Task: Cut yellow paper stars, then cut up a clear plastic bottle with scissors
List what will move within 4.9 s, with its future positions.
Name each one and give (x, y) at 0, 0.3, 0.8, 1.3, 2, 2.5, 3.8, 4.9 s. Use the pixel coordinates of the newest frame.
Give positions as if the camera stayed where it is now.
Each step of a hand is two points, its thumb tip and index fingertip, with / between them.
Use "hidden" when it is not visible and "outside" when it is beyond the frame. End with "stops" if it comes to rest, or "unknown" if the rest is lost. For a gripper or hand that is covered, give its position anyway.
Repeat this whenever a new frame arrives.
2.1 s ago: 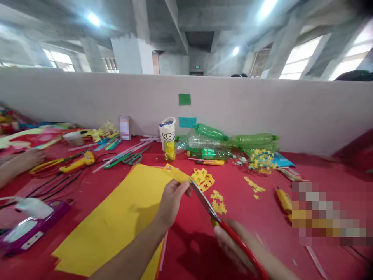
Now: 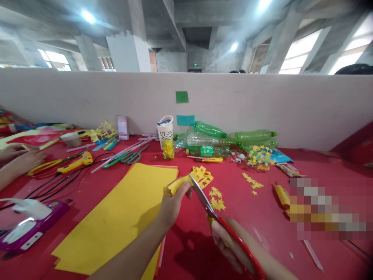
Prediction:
yellow paper strip with star cutouts: (178, 184) (175, 187) (176, 181) (181, 168) (181, 165) (184, 166) (186, 167) (182, 167)
left hand: (188, 181)/(190, 198) (188, 181)/(190, 199) (185, 181)/(187, 195) (183, 176)/(185, 184) (183, 178)/(185, 186) (183, 180)/(184, 187) (183, 182)/(182, 190) (187, 182)/(187, 195)
right hand: (211, 218)/(217, 242) (211, 217)/(219, 242) (212, 218)/(223, 238) (210, 216)/(223, 237) (210, 221)/(221, 239) (211, 225)/(223, 243) (210, 221)/(226, 241) (209, 221)/(217, 242)

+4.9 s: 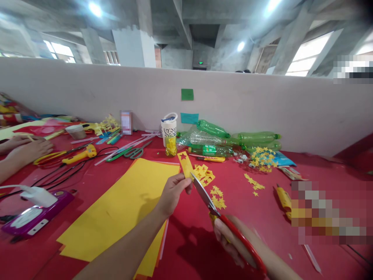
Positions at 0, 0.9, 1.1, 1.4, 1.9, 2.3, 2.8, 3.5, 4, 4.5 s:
yellow paper strip with star cutouts: (186, 164) (191, 163) (197, 168) (200, 169) (201, 171) (200, 177) (199, 178) (199, 168) stops
left hand: (190, 179)/(190, 191) (187, 177)/(188, 187) (186, 174)/(186, 182) (187, 174)/(187, 180) (187, 174)/(187, 180) (186, 174)/(185, 181) (186, 174)/(185, 181) (188, 178)/(188, 184) stops
right hand: (211, 218)/(218, 239) (211, 216)/(222, 238) (211, 217)/(220, 238) (209, 217)/(220, 235) stops

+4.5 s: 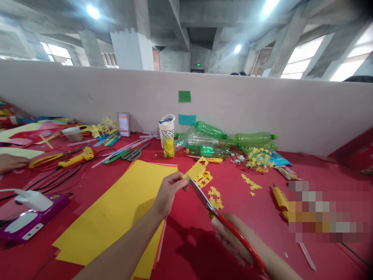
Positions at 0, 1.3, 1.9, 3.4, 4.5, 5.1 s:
yellow paper strip with star cutouts: (197, 169) (196, 170) (196, 170) (195, 192) stops

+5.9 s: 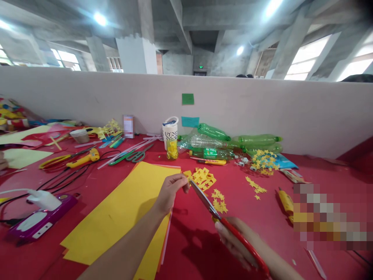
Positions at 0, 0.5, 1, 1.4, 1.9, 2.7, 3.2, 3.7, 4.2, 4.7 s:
red-handled scissors: (221, 220) (221, 220) (220, 221) (220, 220) (238, 200) (254, 193) (251, 194) (245, 194) (229, 200) (235, 199)
yellow paper strip with star cutouts: (199, 195) (199, 195) (199, 195) (199, 195) (199, 195) (208, 200) (212, 203) (224, 212) (214, 211) (217, 213)
small yellow paper star: (188, 175) (190, 178) (190, 177) (190, 178) (193, 183) hidden hidden hidden hidden hidden
left hand: (187, 180)/(188, 189) (191, 182)/(190, 195) (191, 182)/(190, 196) (190, 182)/(189, 195) (194, 187)/(192, 198) (220, 194)/(212, 200) (208, 203)/(207, 201) (219, 208)/(216, 205) (213, 196)/(214, 209) (217, 211)/(209, 215)
right hand: (214, 220)/(225, 240) (213, 221)/(221, 241) (210, 220)/(222, 242) (209, 222)/(225, 241) (231, 199)/(231, 215) (245, 187)/(241, 203) (241, 190)/(241, 205) (229, 198)/(237, 208) (221, 211)/(225, 214) (223, 204)/(231, 213)

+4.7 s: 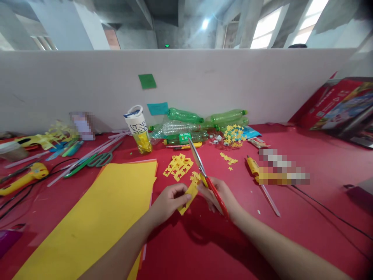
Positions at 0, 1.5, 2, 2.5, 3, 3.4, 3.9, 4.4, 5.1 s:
red-handled scissors: (206, 178) (197, 197) (197, 197) (196, 197) (195, 198) stops
yellow paper strip with star cutouts: (188, 198) (163, 175) (162, 176) (161, 177) (163, 176) stops
left hand: (191, 194)/(185, 200) (166, 173)/(164, 179) (165, 174)/(161, 181) (164, 174)/(160, 181) (163, 173)/(162, 184) stops
right hand: (195, 186)/(204, 192) (190, 202)/(201, 215) (189, 204)/(202, 215) (186, 203)/(202, 214) (188, 203)/(201, 216) (187, 204)/(197, 220) (185, 203)/(197, 220) stops

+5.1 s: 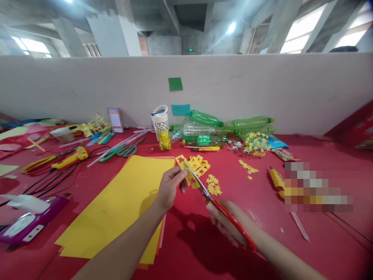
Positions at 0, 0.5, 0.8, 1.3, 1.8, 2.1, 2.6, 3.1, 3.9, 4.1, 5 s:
yellow paper strip with star cutouts: (186, 171) (184, 170) (183, 166) (190, 161) (175, 164) (173, 166) (173, 166) (173, 166) (175, 168) (180, 167) (182, 169)
left hand: (187, 171)/(184, 182) (184, 169)/(183, 173) (175, 164)/(175, 166) (192, 171)/(201, 180) (180, 164)/(183, 170) (180, 166)/(182, 173) (180, 166)/(181, 175) (180, 167)/(181, 176) (179, 167)/(180, 172) (183, 169)/(184, 175) (184, 171)/(185, 178)
right hand: (204, 202)/(215, 223) (204, 202)/(215, 220) (206, 200)/(216, 217) (208, 197)/(216, 215) (200, 207)/(215, 220) (203, 208)/(214, 223) stops

